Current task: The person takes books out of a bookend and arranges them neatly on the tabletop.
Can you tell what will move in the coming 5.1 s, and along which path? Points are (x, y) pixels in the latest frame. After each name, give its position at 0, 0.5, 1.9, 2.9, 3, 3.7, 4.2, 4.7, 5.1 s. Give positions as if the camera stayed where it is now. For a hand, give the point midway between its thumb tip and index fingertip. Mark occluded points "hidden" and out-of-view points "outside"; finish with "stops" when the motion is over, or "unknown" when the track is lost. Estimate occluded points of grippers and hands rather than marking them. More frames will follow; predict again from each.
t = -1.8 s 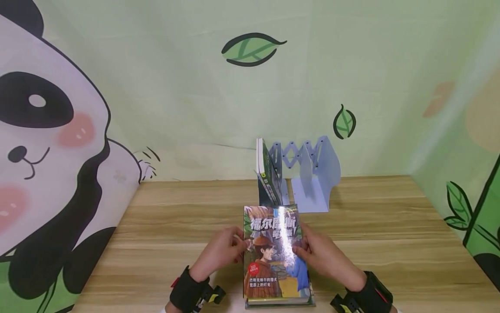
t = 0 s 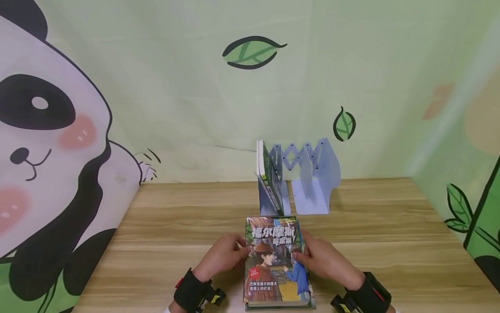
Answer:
left hand: (247, 243) (243, 229) (255, 214) (254, 191) (254, 189) (252, 178) (251, 174) (252, 172) (255, 173)

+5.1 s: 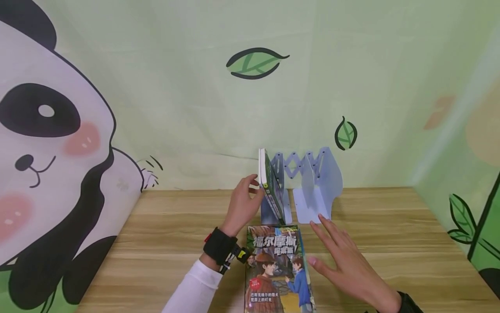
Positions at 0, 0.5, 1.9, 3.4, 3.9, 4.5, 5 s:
pale blue book with red and yellow title: (263, 182) (263, 182) (263, 181) (261, 172) (259, 169) (256, 162) (252, 158)
left hand: (257, 180) (258, 179) (263, 185) (254, 166) (252, 162) (247, 157) (242, 153)

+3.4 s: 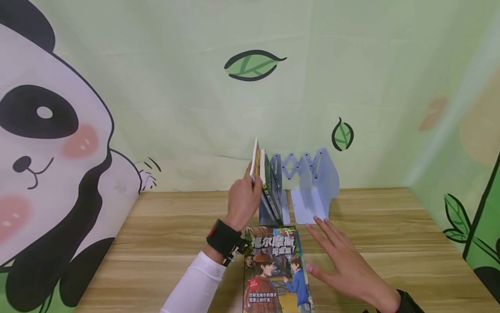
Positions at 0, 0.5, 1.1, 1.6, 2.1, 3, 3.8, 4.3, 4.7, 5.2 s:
pale blue book with red and yellow title: (259, 173) (257, 169) (254, 163) (250, 158) (247, 155) (242, 150) (238, 145) (242, 150) (244, 160) (247, 175)
left hand: (252, 167) (250, 163) (245, 158) (240, 154) (234, 153) (226, 150) (222, 152) (222, 158) (220, 167) (221, 176)

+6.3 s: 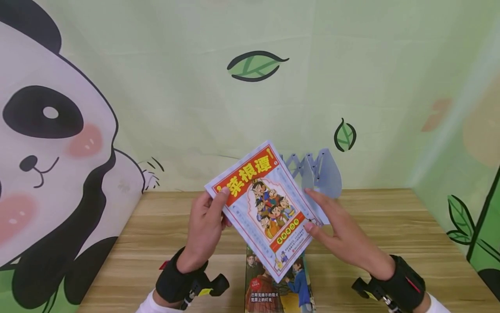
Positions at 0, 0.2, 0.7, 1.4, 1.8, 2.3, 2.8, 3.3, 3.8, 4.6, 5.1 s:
pale blue book with red and yellow title: (266, 207) (268, 211) (269, 216) (274, 214) (280, 206) (276, 211) (276, 225) (276, 234) (277, 238) (277, 241) (278, 246)
left hand: (230, 185) (232, 186) (232, 188) (234, 190) (247, 202) (245, 206) (244, 210) (244, 216) (246, 219) stops
right hand: (299, 204) (298, 206) (295, 207) (303, 208) (308, 205) (302, 215) (300, 221) (298, 222) (299, 227) (299, 228) (297, 224)

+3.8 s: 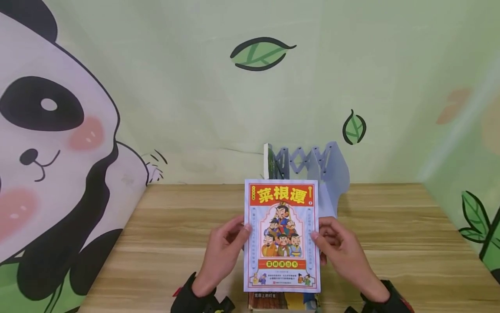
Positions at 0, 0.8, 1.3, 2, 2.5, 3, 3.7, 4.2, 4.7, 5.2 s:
pale blue book with red and yellow title: (281, 235) (282, 238) (282, 242) (282, 249) (281, 253) (281, 255) (280, 258) stops
left hand: (250, 215) (251, 220) (250, 218) (250, 222) (251, 225) (252, 227) (253, 231) stops
right hand: (305, 224) (304, 225) (302, 220) (299, 225) (298, 227) (296, 229) (296, 232) stops

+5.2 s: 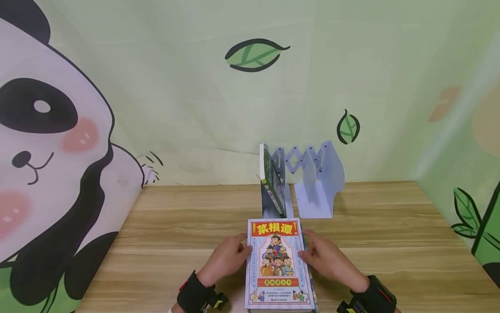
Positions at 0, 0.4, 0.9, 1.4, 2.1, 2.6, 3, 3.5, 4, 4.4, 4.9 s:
left hand: (249, 234) (247, 231) (248, 228) (253, 229) (263, 215) (264, 200) (266, 188) (266, 179) (266, 174) stops
right hand: (292, 234) (294, 232) (290, 235) (286, 242) (286, 242) (287, 240) (288, 238) (288, 238) (289, 236) (291, 234) unknown

